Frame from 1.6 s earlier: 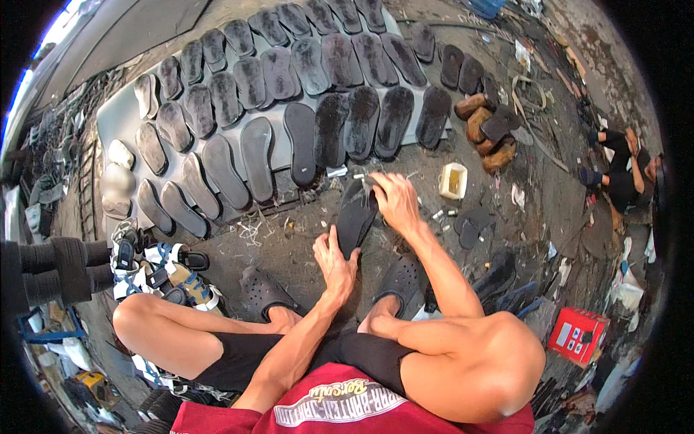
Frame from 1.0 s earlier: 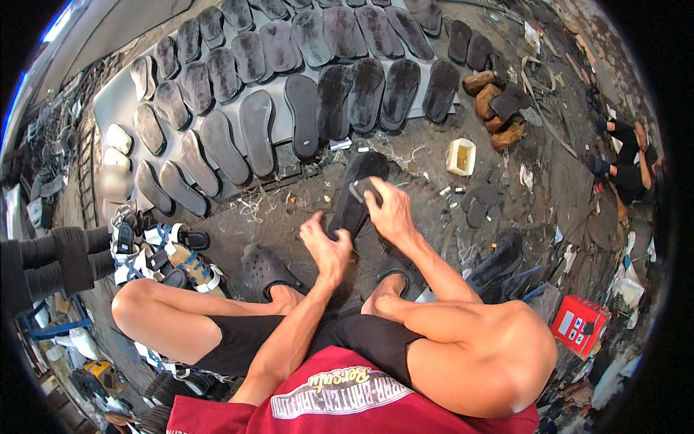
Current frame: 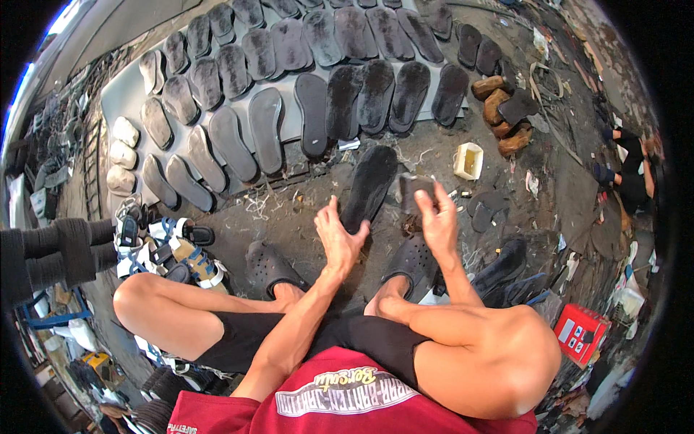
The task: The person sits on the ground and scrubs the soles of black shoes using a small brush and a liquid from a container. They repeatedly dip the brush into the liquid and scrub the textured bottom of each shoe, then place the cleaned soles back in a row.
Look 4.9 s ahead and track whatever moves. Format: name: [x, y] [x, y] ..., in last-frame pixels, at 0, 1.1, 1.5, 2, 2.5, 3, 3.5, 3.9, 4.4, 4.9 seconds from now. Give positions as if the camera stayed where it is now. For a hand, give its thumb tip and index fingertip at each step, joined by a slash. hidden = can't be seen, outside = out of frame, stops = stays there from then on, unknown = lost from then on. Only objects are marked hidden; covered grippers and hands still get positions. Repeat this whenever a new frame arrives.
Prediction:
small flat dark brush: [415, 192] [473, 177] [467, 157] [484, 170] [543, 164] [372, 187] [351, 185] [370, 187] [371, 195] [357, 214]
black shoe sole: [370, 187] [304, 111] stops
black shoe sole: hidden [361, 188] [361, 188] [361, 188] [361, 188] [361, 199] [357, 207] [363, 200] [364, 199] [366, 191]
left hand: [356, 221]/[331, 197] [315, 152]/[286, 135] [440, 183]/[448, 139] [444, 180]/[453, 142] [419, 174]/[415, 141] [355, 243]/[333, 217] [359, 241]/[340, 216] [358, 239]/[339, 216] [360, 237]/[340, 214] [335, 226]/[332, 209]
right hand: [415, 195]/[416, 183] [477, 174]/[480, 168] [467, 158]/[474, 154] [487, 168]/[485, 176] [548, 157]/[538, 144] [372, 185]/[380, 183] [363, 189]/[348, 180] [386, 188]/[375, 177] [384, 201]/[378, 189] [370, 226]/[362, 213]

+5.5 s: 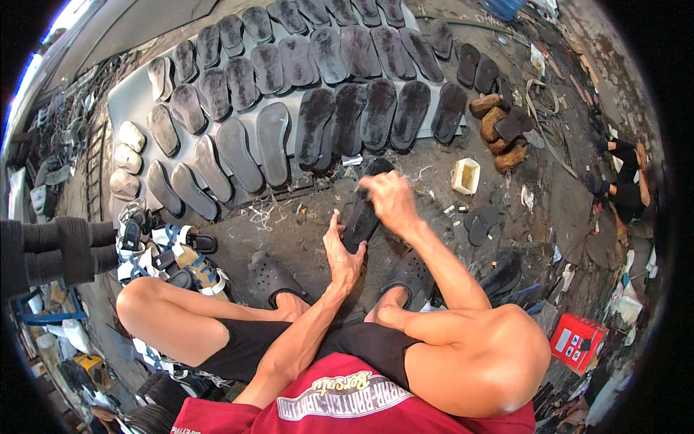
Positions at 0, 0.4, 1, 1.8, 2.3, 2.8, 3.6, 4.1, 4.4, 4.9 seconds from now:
small flat dark brush: [363, 188] [342, 245] [427, 187] [402, 199] [383, 198] [356, 192] [378, 201] [365, 225] [373, 220] [375, 183]
black shoe sole: [364, 209] [370, 204] [371, 200] [277, 142] stops
left hand: [363, 243]/[336, 212] [309, 231]/[295, 214] [368, 235]/[348, 219] [287, 177]/[254, 167] [357, 258]/[338, 229] [357, 255]/[341, 229] [359, 252]/[342, 227] [340, 245]/[335, 221] [330, 242]/[322, 223] [357, 246]/[343, 224]
right hand: [374, 194]/[365, 185] [355, 245]/[348, 234] [439, 189]/[446, 180] [406, 196]/[408, 185] [384, 194]/[395, 188] [367, 189]/[358, 182] [387, 213]/[385, 201] [374, 234]/[367, 222] [376, 222]/[375, 211] [379, 194]/[376, 186]

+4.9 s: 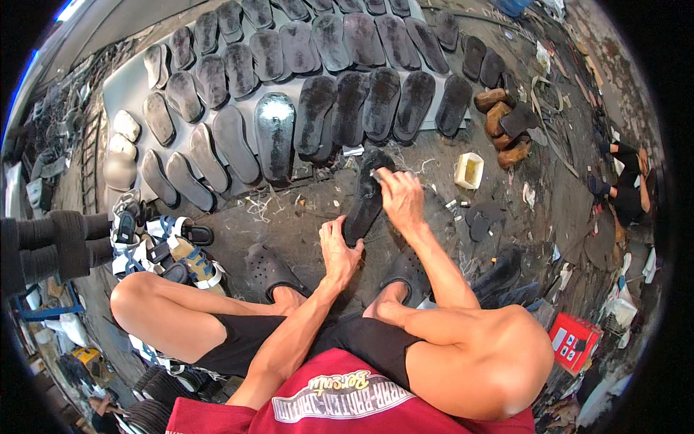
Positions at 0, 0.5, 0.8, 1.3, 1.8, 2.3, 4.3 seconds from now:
small flat dark brush: [376, 175] [401, 195] [426, 186] [424, 183] [404, 181] [370, 199] [465, 202]
black shoe sole: [367, 199] [368, 195] [369, 194] [235, 122] [237, 145] stops
black shoe sole: hidden hidden hidden [365, 202] [365, 202] [362, 204] [361, 185]
left hand: [356, 238]/[342, 216] [345, 229]/[330, 208] [365, 235]/[342, 215] [247, 146]/[235, 146] [318, 203]/[293, 188] [357, 242]/[338, 221] [447, 185]/[453, 162]
right hand: [380, 186]/[377, 178] [407, 197]/[411, 188] [437, 183]/[448, 178] [432, 180]/[441, 174] [404, 181]/[412, 171] [380, 224]/[368, 209] [477, 194]/[475, 198]

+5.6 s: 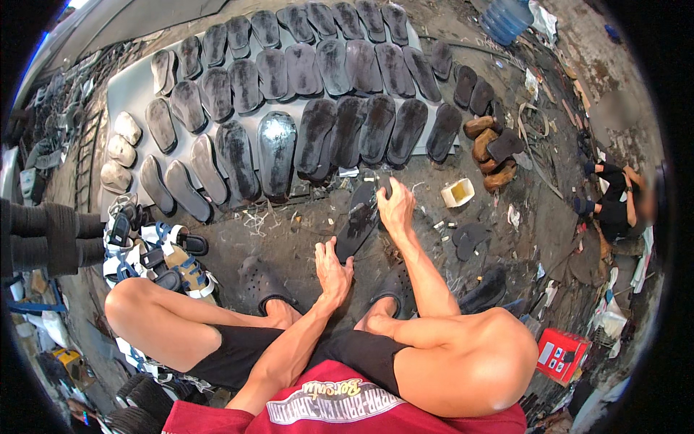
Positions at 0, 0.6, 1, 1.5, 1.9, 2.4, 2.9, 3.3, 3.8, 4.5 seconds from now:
small flat dark brush: [383, 189] [354, 209] [367, 205] [373, 205] [374, 191] [370, 219] [371, 195] [347, 234] [424, 200] [388, 208]
black shoe sole: [358, 221] [355, 229] [359, 223] [358, 222] [361, 215] [363, 212] [361, 213] [362, 209] [361, 211] [191, 159]
left hand: [349, 259]/[333, 239] [351, 260]/[334, 239] [352, 260]/[334, 239] [351, 259]/[334, 238] [354, 251]/[336, 227] [329, 245]/[319, 227] [350, 250]/[338, 231] [309, 238]/[298, 224] [361, 243]/[340, 225] [213, 168]/[197, 173]
right hand: [381, 189]/[387, 182] [366, 212]/[354, 208] [380, 212]/[372, 201] [379, 216]/[372, 206] [380, 196]/[379, 184] [372, 223]/[373, 211] [376, 197]/[372, 187] [360, 235]/[357, 223] [429, 200]/[432, 188] [400, 204]/[396, 194]

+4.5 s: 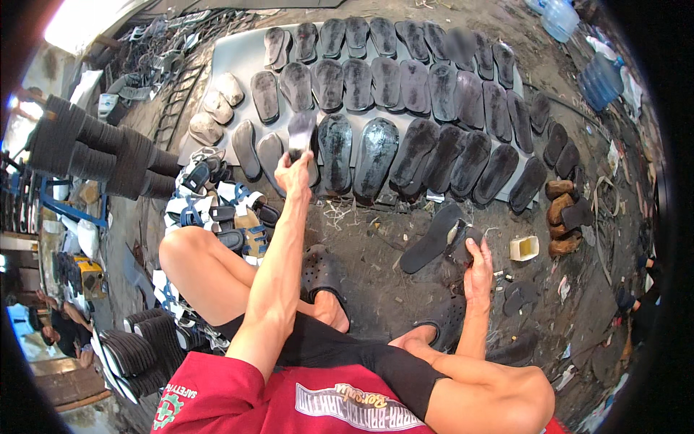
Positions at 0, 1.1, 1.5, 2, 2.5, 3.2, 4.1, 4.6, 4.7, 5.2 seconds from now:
small flat dark brush: [465, 243] [461, 242] [450, 233] [432, 226] [446, 218] [441, 233] [411, 262] [483, 249] [479, 249] [487, 246]
black shoe sole: [300, 136] [312, 150] stops
black shoe sole: [430, 239] [428, 245] [424, 249] [423, 254] [431, 235] [430, 239] [434, 233] [433, 236] [434, 237] [396, 152]
left hand: [318, 151]/[299, 150] [411, 278]/[401, 252] [410, 283]/[399, 260] [410, 283]/[399, 261] [418, 270]/[407, 248] [411, 273]/[404, 245] [374, 246]/[367, 229] [419, 275]/[407, 240] [419, 273]/[406, 240] [347, 170]/[347, 172]
right hand: [477, 243]/[476, 233] [464, 238]/[468, 231] [452, 233]/[462, 229] [439, 231]/[430, 222] [452, 223]/[451, 213] [445, 236]/[447, 227] [424, 269]/[422, 256] [494, 247]/[497, 238] [491, 249]/[493, 240] [494, 244]/[498, 239]

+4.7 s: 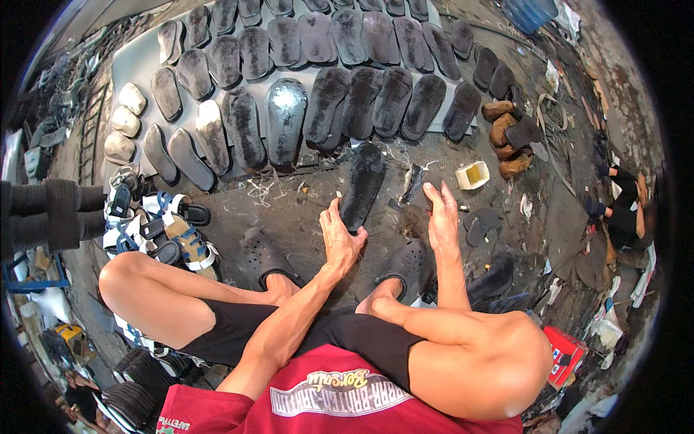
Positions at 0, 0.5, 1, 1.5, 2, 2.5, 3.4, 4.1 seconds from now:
small flat dark brush: [416, 187] [424, 180] [390, 188] [399, 179] [382, 188] [355, 172] [369, 187] [348, 231]
black shoe sole: [362, 187] [285, 110] [169, 161] [190, 160] stops
black shoe sole: hidden [340, 196] [340, 196] [363, 186] [359, 204] [354, 206] [357, 203] [360, 190]
left hand: [360, 228]/[335, 198] [241, 147]/[243, 149] [201, 171]/[182, 177] [353, 218]/[335, 195] [358, 250]/[352, 216] [359, 250]/[354, 217] [360, 243]/[353, 214] [320, 228]/[317, 216]
right hand: [429, 184]/[429, 174] [431, 177]/[435, 171] [406, 182]/[403, 172] [408, 176]/[403, 166] [383, 186]/[387, 181] [362, 179]/[356, 168] [379, 194]/[374, 181] [363, 236]/[358, 223]

